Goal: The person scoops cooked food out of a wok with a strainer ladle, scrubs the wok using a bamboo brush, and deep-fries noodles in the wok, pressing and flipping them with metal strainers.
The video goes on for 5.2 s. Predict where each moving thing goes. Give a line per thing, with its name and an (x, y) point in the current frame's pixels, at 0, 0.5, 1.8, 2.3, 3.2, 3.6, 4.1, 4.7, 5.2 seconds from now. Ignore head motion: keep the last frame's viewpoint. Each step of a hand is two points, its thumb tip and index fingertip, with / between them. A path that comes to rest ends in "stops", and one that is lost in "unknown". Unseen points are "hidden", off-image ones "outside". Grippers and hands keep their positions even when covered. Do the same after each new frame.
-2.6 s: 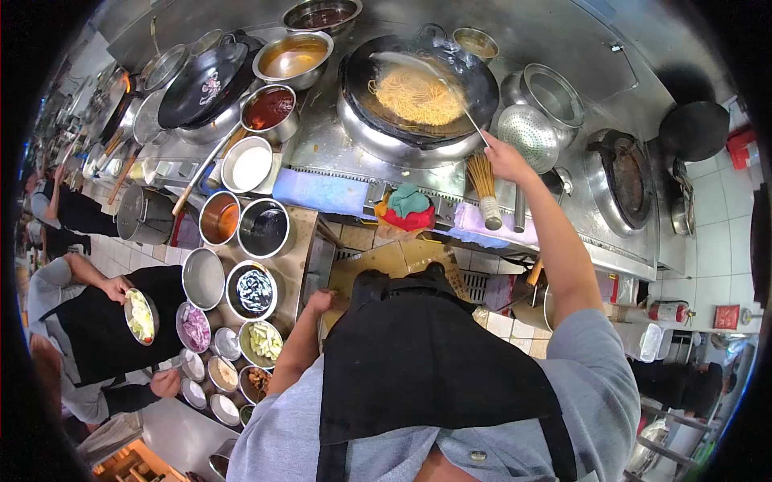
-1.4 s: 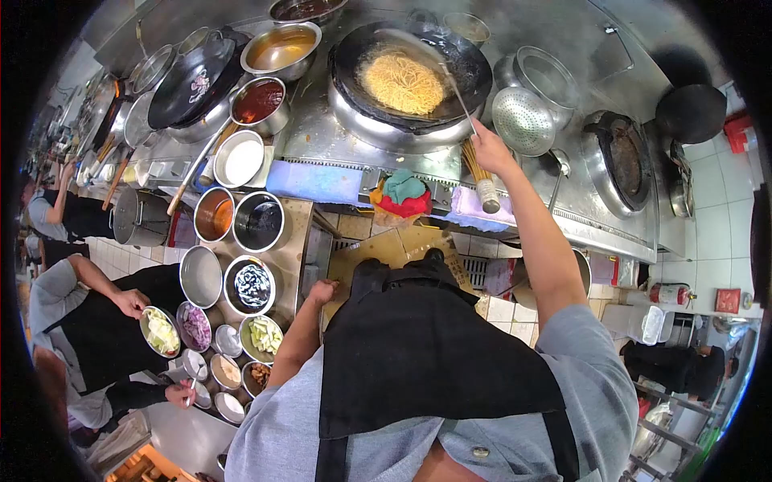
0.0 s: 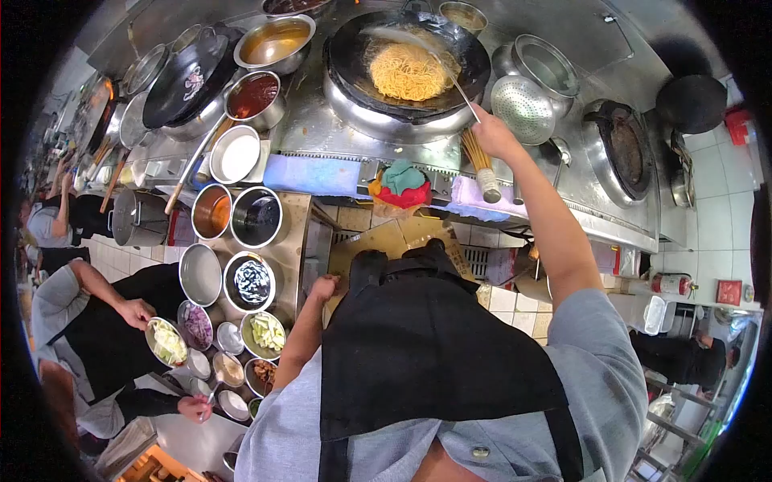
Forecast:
wire mesh strainer: (417, 43) (445, 57) (450, 52) (413, 32) (436, 62) (390, 47) (447, 80) (438, 55) (460, 50)
left hand: (339, 276)/(340, 282) (339, 271)/(340, 277) (344, 264)/(344, 271) (341, 264)/(341, 269) (343, 261)/(343, 267) (339, 265)/(339, 271) (343, 266)/(342, 271) (349, 261)/(349, 268) (345, 267)/(346, 273)
right hand: (480, 123)/(471, 100) (554, 143)/(541, 119) (485, 143)/(489, 127) (442, 110)/(439, 96) (485, 169)/(487, 150) (447, 136)/(448, 119) (561, 130)/(543, 105) (471, 159)/(471, 145) (490, 159)/(496, 135)

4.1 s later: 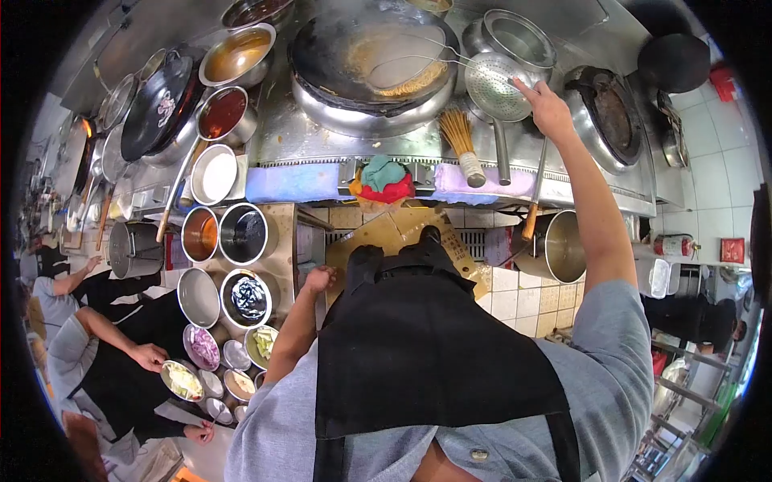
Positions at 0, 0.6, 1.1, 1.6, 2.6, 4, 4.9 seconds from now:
wire mesh strainer: (413, 67) (399, 43) (419, 35) (365, 63) (440, 34) (362, 16) (397, 83)
right hand: (540, 104)/(517, 80) (447, 146)/(446, 131) (465, 145)/(470, 119) (469, 139)/(459, 115) (609, 57)/(585, 35) (461, 76)/(451, 59) (496, 171)/(485, 149)

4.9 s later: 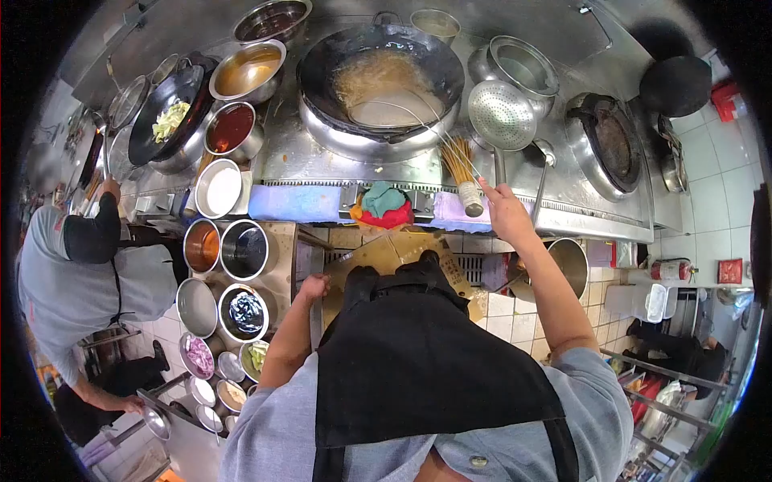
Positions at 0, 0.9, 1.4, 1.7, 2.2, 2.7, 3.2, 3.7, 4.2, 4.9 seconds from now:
wire mesh strainer: (401, 112) (384, 86) (438, 47) (358, 53) (386, 96) (391, 114) (445, 77) (384, 56) (380, 81) (420, 107)
left hand: (330, 277)/(331, 282) (333, 296)/(336, 303) (332, 303)/(333, 305) (325, 288)/(328, 292) (328, 294)/(329, 300) (332, 283)/(333, 290) (328, 296)/(329, 302) (331, 299)/(335, 305) (327, 296)/(329, 301) (339, 293)/(337, 298)
right hand: (493, 202)/(483, 180) (536, 105)/(516, 87) (464, 136)/(467, 120) (425, 137)/(424, 122) (466, 187)/(462, 163) (472, 216)/(469, 192) (602, 111)/(582, 89) (534, 89)/(520, 78) (469, 159)/(463, 140) (515, 190)/(507, 171)

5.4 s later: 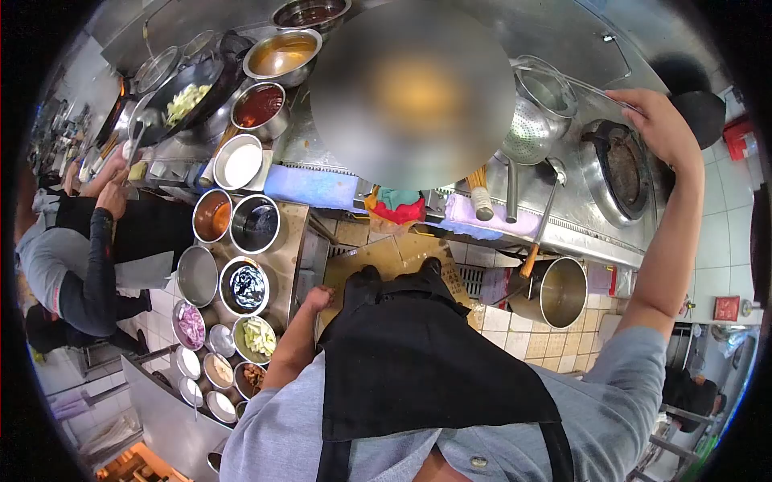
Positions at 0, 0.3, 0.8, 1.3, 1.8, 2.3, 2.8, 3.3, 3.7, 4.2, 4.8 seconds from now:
wire mesh strainer: hidden hidden hidden (424, 79) (424, 68) (497, 48) (473, 64) (463, 36) (406, 68) (411, 80) (411, 80)
yellow-orange cloth: (373, 210) (373, 210) (373, 210) (373, 210) (373, 210) (373, 210) (373, 210) (373, 210) (373, 210) (373, 210) (380, 237)
left hand: (332, 291)/(332, 296) (338, 293)/(340, 299) (331, 297)/(330, 302) (325, 299)/(326, 301) (325, 296)/(325, 300) (334, 268)/(334, 274) (330, 283)/(331, 288) (325, 292)/(326, 293) (326, 283)/(326, 287) (324, 287)/(322, 290) (377, 264)/(374, 270)
right hand: (631, 111)/(615, 94) (563, 105)/(551, 89) (539, 102)/(535, 89) (500, 133)/(494, 125) (475, 151)/(468, 143) (535, 149)/(533, 136) (513, 154)/(511, 141) (500, 145)/(504, 132) (449, 141)/(443, 136) (446, 260)/(441, 264) (457, 287)/(458, 291)

